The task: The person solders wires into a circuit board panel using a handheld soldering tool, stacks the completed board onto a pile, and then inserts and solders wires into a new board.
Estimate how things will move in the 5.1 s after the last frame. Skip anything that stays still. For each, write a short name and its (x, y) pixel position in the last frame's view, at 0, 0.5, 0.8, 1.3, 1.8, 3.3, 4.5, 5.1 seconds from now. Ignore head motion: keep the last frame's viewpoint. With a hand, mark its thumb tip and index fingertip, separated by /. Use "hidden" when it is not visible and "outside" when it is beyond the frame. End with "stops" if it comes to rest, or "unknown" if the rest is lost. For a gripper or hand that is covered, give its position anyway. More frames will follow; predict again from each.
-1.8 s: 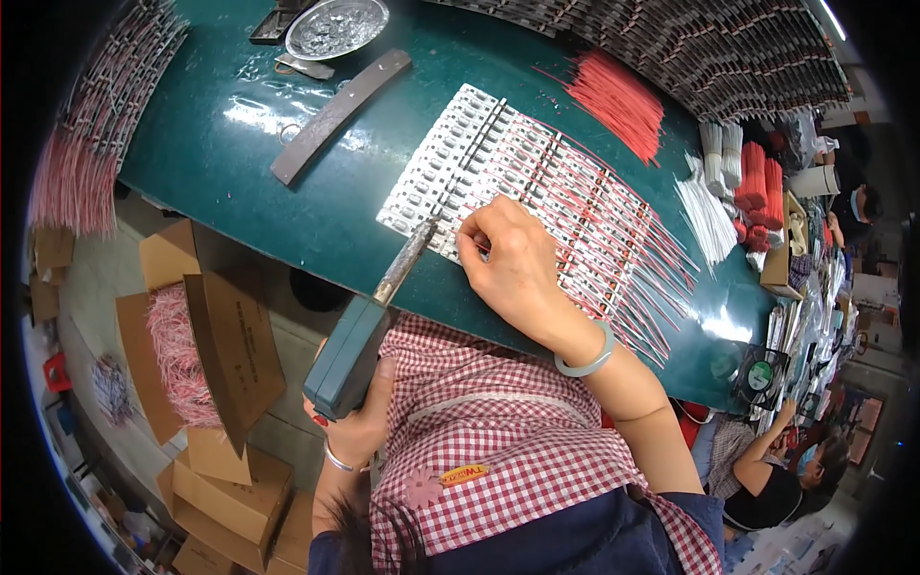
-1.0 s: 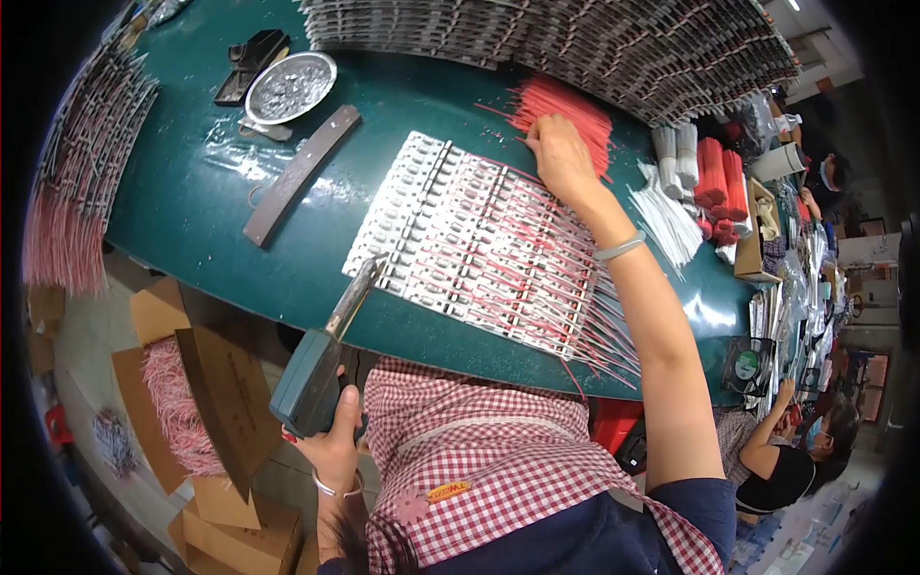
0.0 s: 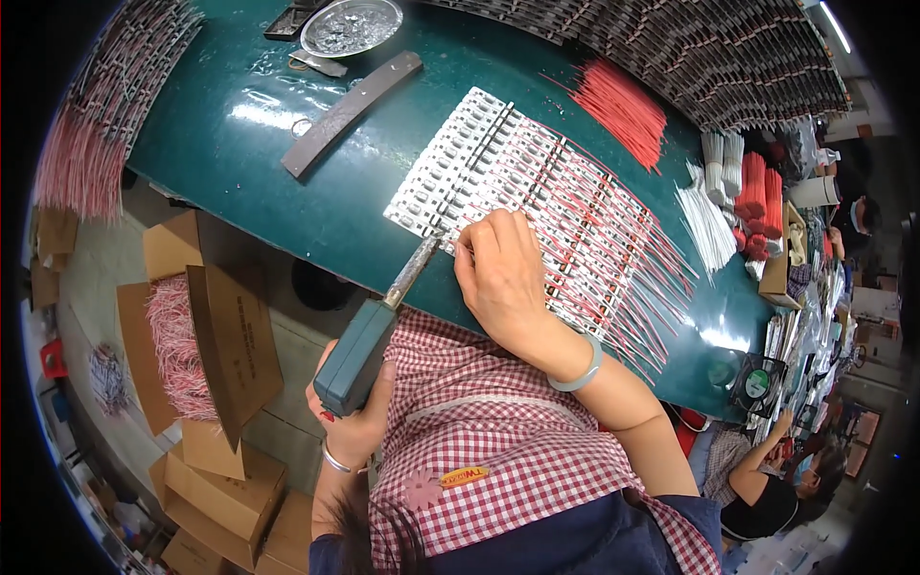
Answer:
dark green soldering gun: (369, 331) (374, 329) (348, 336) (371, 331) (214, 281) (269, 204) (307, 193) (409, 193)
small bunch of white wires: hidden hidden hidden hidden hidden (700, 217) (691, 192) (584, 153)
left hand: (385, 368)/(371, 353) (386, 368)/(373, 354) (372, 371)/(356, 351) (387, 368)/(370, 353) (259, 311)/(207, 293) (317, 236)/(300, 212) (348, 240)/(322, 202) (437, 236)/(410, 208)
right hand: (464, 247)/(468, 239) (461, 247)/(467, 240) (462, 246)/(467, 240) (461, 248)/(466, 239) (462, 243)/(468, 239) (697, 223)/(696, 216) (654, 202)/(654, 202) (545, 150)/(535, 133)

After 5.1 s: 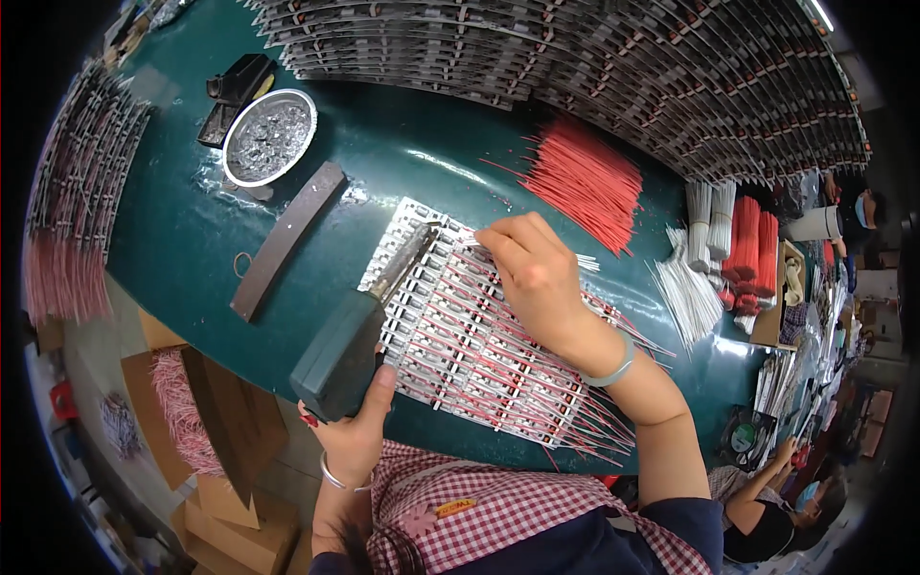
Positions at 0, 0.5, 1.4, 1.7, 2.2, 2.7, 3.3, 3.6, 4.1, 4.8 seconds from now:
dark green soldering gun: (355, 328) (385, 323) (373, 337) (369, 342) (385, 339) (372, 346) (375, 354) (381, 355) (377, 358) (368, 356)
small bunch of white wires: (539, 252) (531, 258) (527, 262) (522, 268) (521, 267) (522, 268) (516, 276) (517, 277) (517, 277) hidden
left hand: (386, 371)/(359, 340) (405, 365)/(386, 348) (394, 376)/(374, 356) (390, 380)/(369, 358) (399, 378)/(381, 361) (392, 383)/(376, 365) (390, 393)/(373, 372) (394, 392)/(376, 373) (390, 393)/(376, 376) (386, 393)/(370, 374)
right hand: (496, 251)/(482, 237) (492, 269)/(478, 241) (494, 267)/(476, 242) (490, 283)/(471, 255) (483, 285)/(471, 251) (482, 281)/(469, 252) (482, 293)/(464, 261) stops

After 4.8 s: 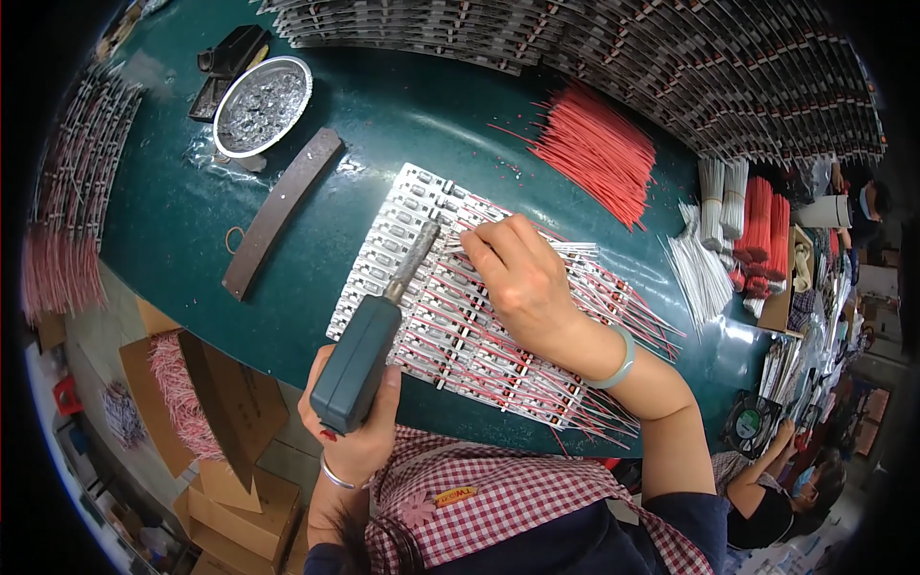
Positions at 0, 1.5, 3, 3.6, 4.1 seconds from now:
dark green soldering gun: (369, 332) (364, 349) (374, 355) (352, 356) (354, 366)
small bunch of white wires: hidden (523, 259) (518, 271) (519, 272) (511, 285)
left hand: (389, 371)/(372, 351) (385, 387)/(366, 365) (388, 395)/(369, 377) (375, 396)/(353, 377) (376, 404)/(348, 380)

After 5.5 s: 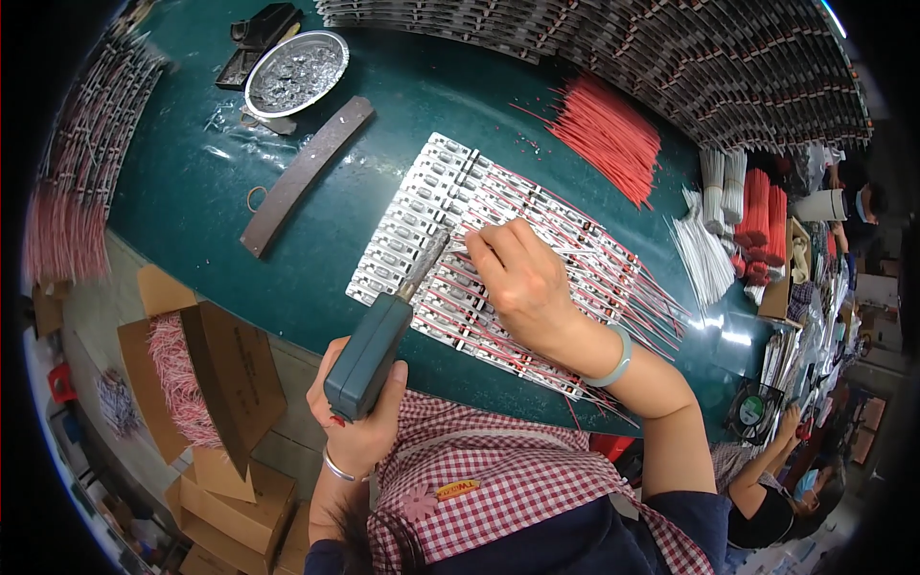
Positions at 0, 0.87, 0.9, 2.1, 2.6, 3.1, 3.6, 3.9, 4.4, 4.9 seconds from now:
dark green soldering gun: (381, 326) (206, 272) (221, 285) (377, 343) (386, 341) (342, 341) (361, 351) (372, 354) (378, 352) (365, 361)
small bunch of white wires: (529, 250) (528, 252) (527, 255) (522, 264) (523, 265) (524, 264) (517, 276) stops
left hand: (399, 367)/(377, 347) (239, 312)/(204, 277) (268, 321)/(228, 282) (391, 379)/(376, 366) (395, 376)/(382, 365) (379, 384)/(352, 349) (382, 387)/(365, 366) (387, 387)/(373, 371) (390, 387)/(377, 376) (383, 396)/(367, 376)
right hand: (486, 269)/(478, 237) (484, 274)/(476, 243) (484, 276)/(475, 244) (481, 279)/(473, 247) (481, 282)/(473, 250) (482, 281)/(474, 250) (479, 292)/(466, 263) stops

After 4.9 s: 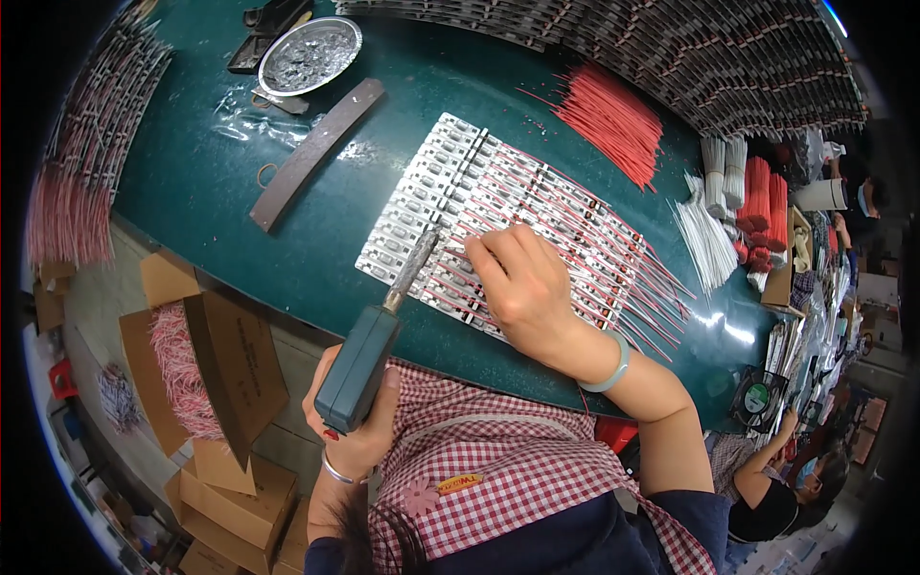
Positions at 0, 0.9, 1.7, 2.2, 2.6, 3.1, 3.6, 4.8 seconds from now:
dark green soldering gun: (371, 338) (384, 339) (368, 355) (378, 351) (361, 360) (366, 366) (372, 363) (309, 344)
small bunch of white wires: (526, 259) (522, 266) (517, 278) (517, 278) (517, 277) (512, 287) (512, 288) hidden
left hand: (389, 375)/(373, 353) (392, 376)/(380, 364) (385, 390)/(368, 370) (390, 387)/(378, 373) (381, 391)/(365, 374) (383, 399)/(365, 382) (385, 399)/(368, 386) (342, 376)/(324, 354)
right hand: (485, 271)/(475, 240) (480, 282)/(470, 252) (474, 293)/(464, 263) (474, 292)/(464, 263) (476, 290)/(461, 262) (470, 300)/(461, 272) (468, 302)/(459, 271) (674, 224)/(680, 214)

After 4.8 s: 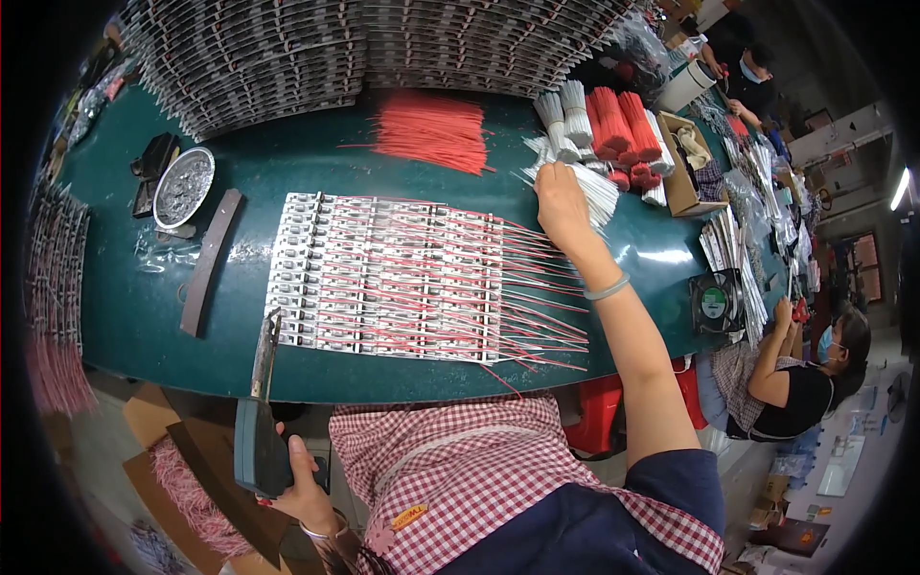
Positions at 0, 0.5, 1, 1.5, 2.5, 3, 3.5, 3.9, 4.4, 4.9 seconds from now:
dark green soldering gun: (256, 420) (263, 425) (295, 431) (306, 425) (301, 430) (301, 434) (310, 432) (314, 430) (300, 441) (238, 459)
a few thin white wires: (553, 184) (517, 221) (385, 332) (383, 329) (385, 329) (380, 335) (380, 335) (380, 333) (384, 333) hidden
left hand: (290, 439)/(272, 426) (299, 442)/(277, 428) (321, 453)/(295, 438) (331, 447)/(315, 440) (328, 450)/(310, 442) (329, 454)/(309, 445) (335, 455)/(320, 446) (337, 453)/(320, 446) (329, 461)/(306, 449) (271, 468)/(248, 458)
right hand: (544, 190)/(544, 179) (484, 208)/(482, 201) (349, 336)/(340, 333) (346, 333)/(340, 329) (349, 332)/(338, 327) (344, 338)/(336, 336) (343, 338)/(336, 334) (344, 337)/(336, 332) (345, 338)/(337, 332) (419, 226)/(419, 189)

